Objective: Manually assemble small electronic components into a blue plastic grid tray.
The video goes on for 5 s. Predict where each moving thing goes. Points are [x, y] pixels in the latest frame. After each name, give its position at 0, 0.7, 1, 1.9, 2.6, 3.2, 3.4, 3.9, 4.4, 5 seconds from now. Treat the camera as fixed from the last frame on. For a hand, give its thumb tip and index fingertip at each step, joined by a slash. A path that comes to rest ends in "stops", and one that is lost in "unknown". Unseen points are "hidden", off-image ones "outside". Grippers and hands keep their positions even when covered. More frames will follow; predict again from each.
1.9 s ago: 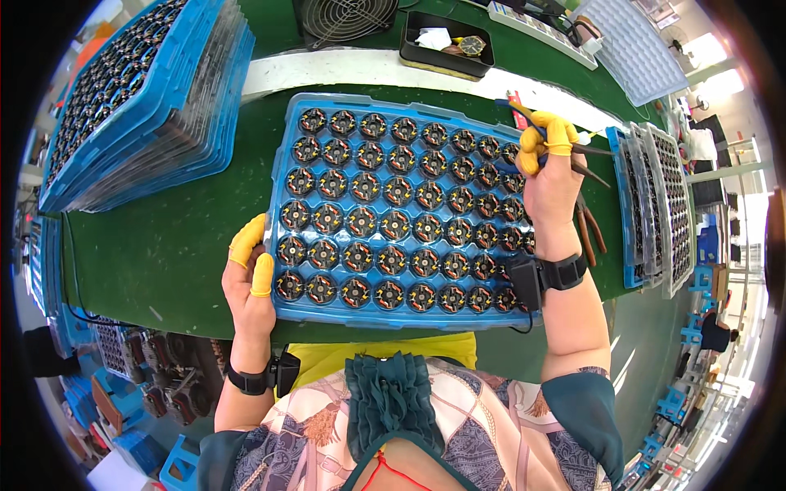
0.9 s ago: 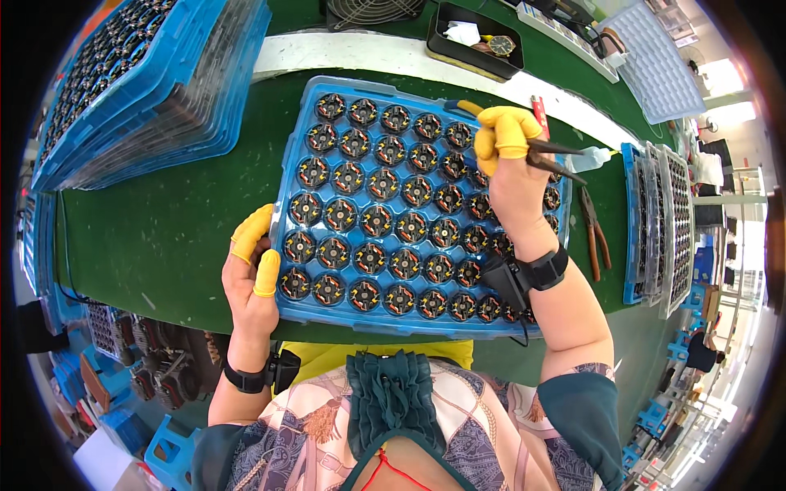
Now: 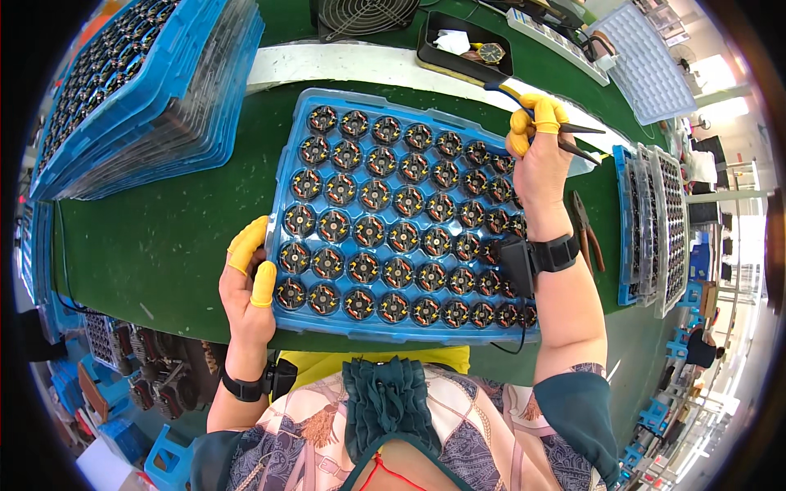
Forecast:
clear plastic tray of round components: [411, 216] [413, 219] [419, 222] [422, 225] stops
pliers with blue and yellow handles: [548, 130] [573, 136] [609, 168] [610, 199] [616, 213] [602, 223] [605, 221] [594, 181] [591, 183] [606, 247]
right hand: [545, 104]/[526, 99] [569, 112]/[553, 105] [612, 143]/[595, 136] [624, 176]/[598, 168] [630, 190]/[602, 182] [611, 199]/[584, 196] [616, 196]/[587, 193] [604, 155]/[574, 152] [596, 155]/[570, 154] [624, 226]/[595, 216]

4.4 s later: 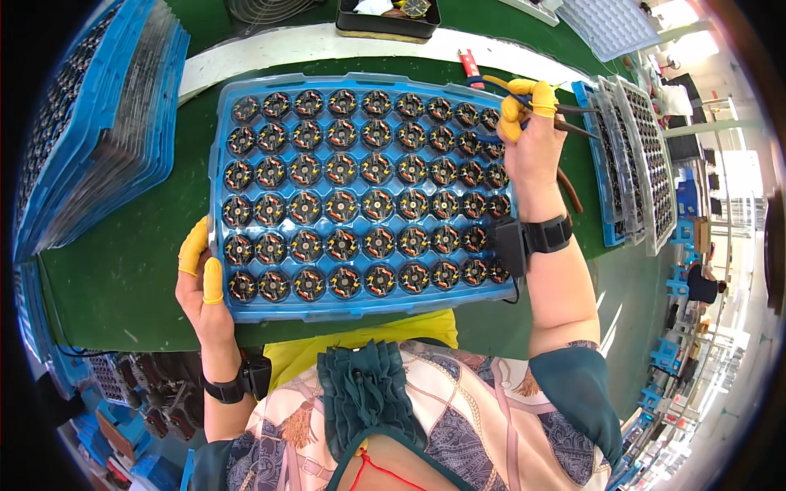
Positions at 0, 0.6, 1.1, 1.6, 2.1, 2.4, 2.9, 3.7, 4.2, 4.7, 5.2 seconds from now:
clear plastic tray of round components: [366, 193] [371, 192] [372, 191] [365, 189] [328, 203] [310, 206] [294, 224] [318, 214] [328, 214] [350, 193] [344, 199]
pliers with blue and yellow handles: [543, 114] [573, 182] [572, 192] [563, 186] [483, 192] [301, 220] [256, 224] [604, 188] [565, 202] [561, 204] [558, 207]
left hand: [212, 260]/[207, 224] [210, 254]/[204, 221] [211, 256]/[205, 222] [213, 252]/[205, 221] [212, 249]/[214, 223] [222, 246]/[219, 223] [222, 250]/[216, 221] [201, 246]/[207, 218] [174, 256]/[199, 216] [199, 245]/[208, 217] [186, 252]/[197, 221]
right hand: [543, 84]/[513, 88] [590, 155]/[554, 149] [585, 165]/[552, 162] [565, 159]/[540, 157] [537, 156]/[464, 143] [317, 153]/[270, 175] [269, 157]/[234, 183] [581, 168]/[582, 150] [561, 223]/[565, 179] [541, 199]/[550, 173] [521, 201]/[529, 170]

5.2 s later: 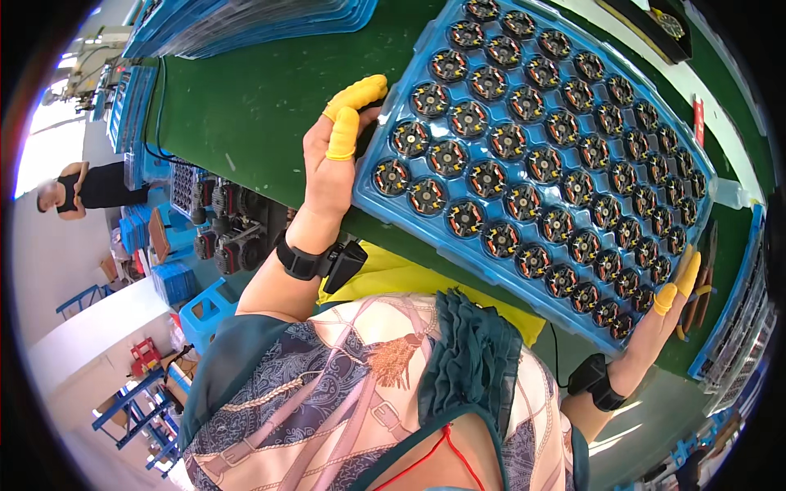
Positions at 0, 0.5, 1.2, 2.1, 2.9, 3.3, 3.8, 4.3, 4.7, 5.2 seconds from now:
clear plastic tray of round components: [548, 160] [563, 187] [587, 183] [681, 282] hidden hidden hidden hidden hidden hidden
left hand: [346, 109]/[373, 86] [346, 108]/[373, 87] [366, 120]/[368, 94] [357, 99]/[401, 78] [742, 286]/[754, 261] unknown
right hand: [675, 280]/[694, 255] [668, 277]/[686, 256] [652, 255]/[675, 245] [702, 356]/[721, 309] [696, 441]/[716, 419] [679, 352]/[696, 353] [675, 325]/[691, 326] [675, 320]/[689, 320] [682, 326]/[693, 322] [692, 321]/[700, 312]

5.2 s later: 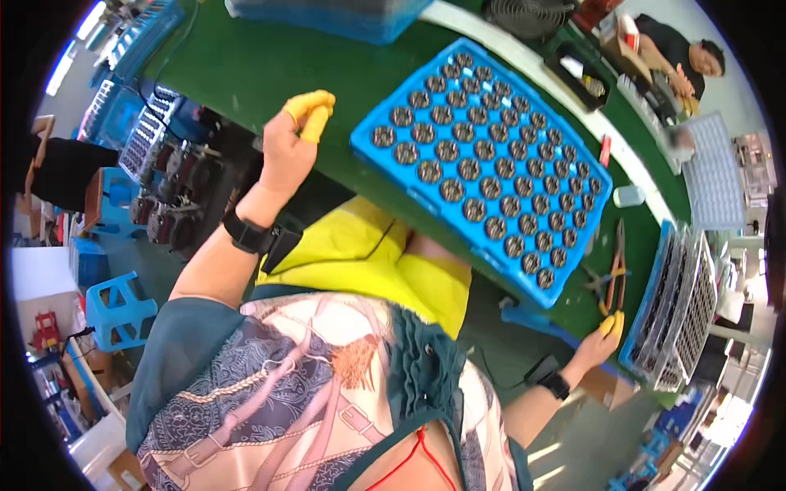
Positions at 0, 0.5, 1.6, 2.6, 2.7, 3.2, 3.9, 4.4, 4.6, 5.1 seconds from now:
left hand: [328, 113]/[333, 98] [351, 199]/[357, 191] [267, 202]/[274, 197] [332, 119]/[322, 103] [329, 124]/[321, 109] [327, 122]/[321, 111] [325, 120]/[320, 106] [330, 122]/[323, 113] [318, 120]/[316, 112] [227, 102]/[298, 80]
right hand: [613, 322]/[620, 317] [618, 329]/[624, 323] [618, 323]/[623, 317] [616, 328]/[622, 326] [615, 328]/[621, 325] [616, 328]/[621, 325] [617, 327]/[621, 323] [614, 325]/[622, 323] [617, 322]/[625, 317] [624, 359]/[650, 358]

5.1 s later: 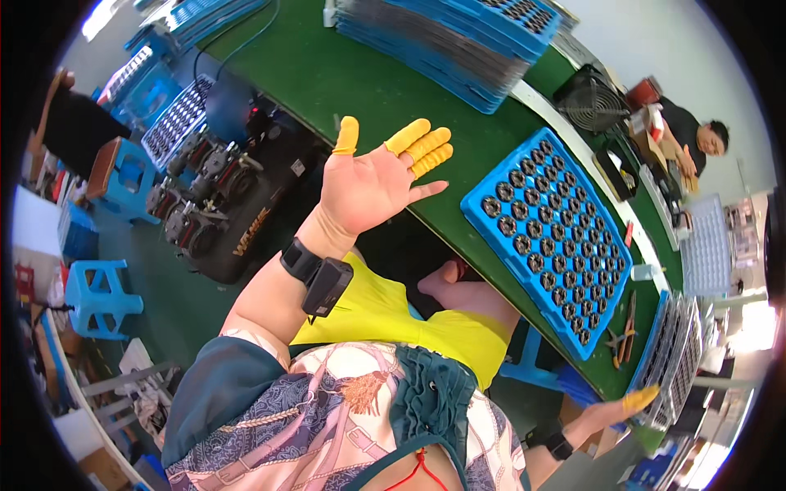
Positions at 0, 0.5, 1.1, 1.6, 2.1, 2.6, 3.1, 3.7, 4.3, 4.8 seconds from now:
left hand: [353, 116]/[433, 123] [472, 241]/[491, 187] [496, 305]/[512, 279] [486, 317]/[496, 289] [476, 298]/[494, 282] [481, 292]/[498, 279] [476, 287]/[491, 277] [482, 288]/[494, 276] [475, 273]/[487, 260] [483, 293]/[495, 279]
right hand: [636, 391]/[654, 389] [614, 275]/[541, 207] [504, 273]/[463, 247] [453, 302]/[426, 294] [501, 321]/[435, 297] [508, 323]/[443, 290] [508, 329]/[445, 290] [518, 325]/[450, 283] [537, 341]/[470, 273] [530, 333]/[458, 276]

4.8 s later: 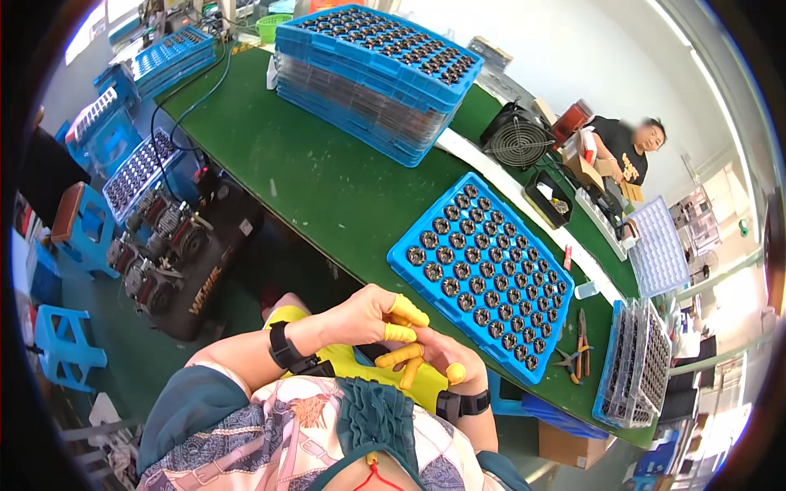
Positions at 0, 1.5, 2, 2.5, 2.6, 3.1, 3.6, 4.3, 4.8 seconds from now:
yellow rubber finger cot: [413, 319] [391, 179] stops
yellow rubber finger cot: [456, 372] [438, 329] [424, 327] [435, 328] [432, 330] [419, 330] [418, 325] [408, 203] [424, 206]
left hand: [414, 337]/[425, 323] [438, 352]/[466, 319] [429, 339]/[439, 326] [439, 344]/[447, 327] [433, 343]/[442, 328] [423, 348]/[441, 335] [424, 342]/[437, 329] [404, 205]/[415, 191] [458, 315]/[471, 292]
right hand: [459, 369]/[390, 324] [426, 300]/[488, 252] [422, 314]/[467, 252] [414, 308]/[469, 252] [412, 311]/[465, 252] [420, 330]/[458, 261] [412, 319]/[455, 259] [540, 299]/[502, 248] [527, 319]/[484, 244]

